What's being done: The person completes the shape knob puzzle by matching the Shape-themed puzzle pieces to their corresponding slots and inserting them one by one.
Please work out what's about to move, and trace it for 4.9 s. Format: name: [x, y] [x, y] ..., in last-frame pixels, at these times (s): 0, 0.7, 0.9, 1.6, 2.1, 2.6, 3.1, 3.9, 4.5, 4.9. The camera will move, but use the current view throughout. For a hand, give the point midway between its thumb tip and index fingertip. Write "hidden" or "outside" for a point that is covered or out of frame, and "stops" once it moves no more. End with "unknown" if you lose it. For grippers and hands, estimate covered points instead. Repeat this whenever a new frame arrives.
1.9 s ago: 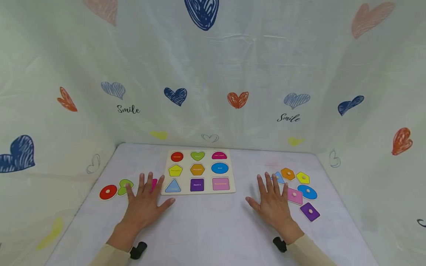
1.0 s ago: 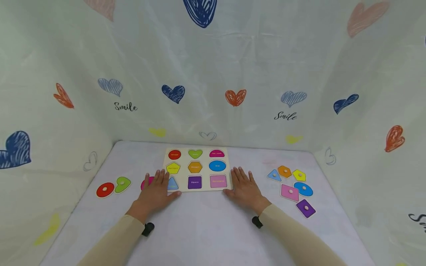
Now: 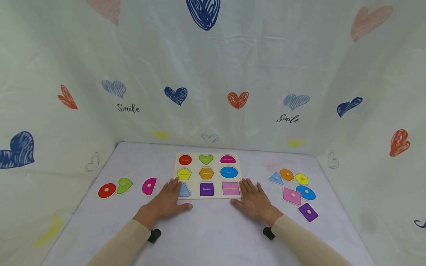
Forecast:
wooden shape puzzle board: [207, 174] [214, 185] [215, 187] [215, 196] stops
right hand: [234, 194] [244, 213] [244, 216] [246, 227] [248, 218] [248, 216] unknown

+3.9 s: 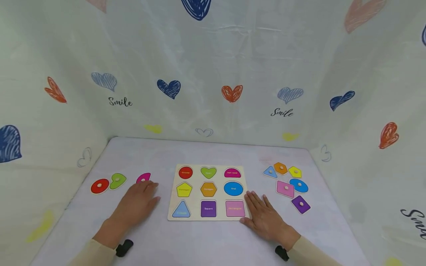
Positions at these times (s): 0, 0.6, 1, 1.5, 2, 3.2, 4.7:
red circle puzzle piece: [100, 186] [101, 186] [101, 185] [101, 186] [101, 184] [132, 171] [181, 169]
left hand: [154, 195] [106, 180] [94, 185] [90, 190] [90, 190] [121, 175] [175, 170]

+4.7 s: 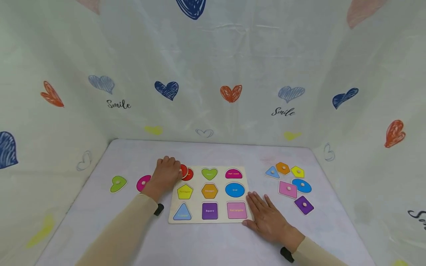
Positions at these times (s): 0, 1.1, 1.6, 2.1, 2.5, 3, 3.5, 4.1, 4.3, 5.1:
left hand: [176, 172] [181, 174] [182, 173] [182, 173] [181, 174] [168, 171] [133, 175] [112, 185] stops

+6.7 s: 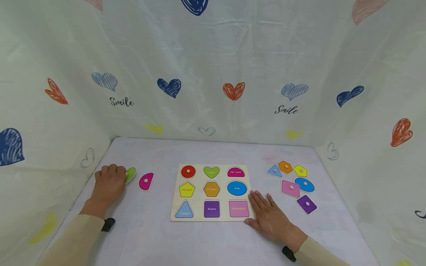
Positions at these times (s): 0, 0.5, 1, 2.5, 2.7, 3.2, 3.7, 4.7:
green heart puzzle piece: [128, 175] [145, 168] [160, 165] [208, 167] [211, 168] [213, 169] stops
left hand: [119, 176] [135, 169] [152, 165] [200, 165] [203, 167] [206, 169] stops

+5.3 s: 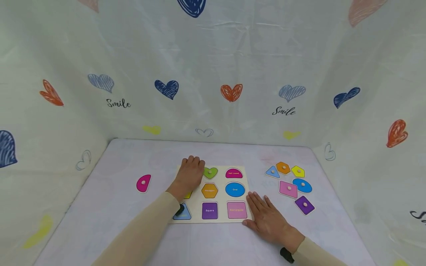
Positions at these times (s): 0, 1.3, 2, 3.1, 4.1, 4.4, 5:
magenta semicircle puzzle piece: [144, 183] [144, 182] [147, 181] [148, 179] [157, 174] [163, 171] [186, 166]
left hand: [198, 169] [137, 183] [138, 184] [139, 181] [148, 175] [155, 173] [179, 167]

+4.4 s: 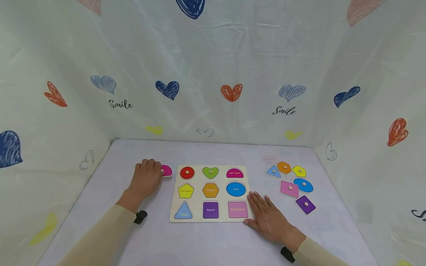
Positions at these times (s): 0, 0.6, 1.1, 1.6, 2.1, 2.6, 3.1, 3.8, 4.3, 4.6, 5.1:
magenta semicircle puzzle piece: [164, 171] [187, 166] [208, 163] [221, 167] [232, 170] [238, 173] stops
left hand: [156, 173] [180, 167] [202, 163] [214, 169] [225, 171] [232, 172] [232, 173] [231, 173] [233, 174] [232, 173] [216, 168]

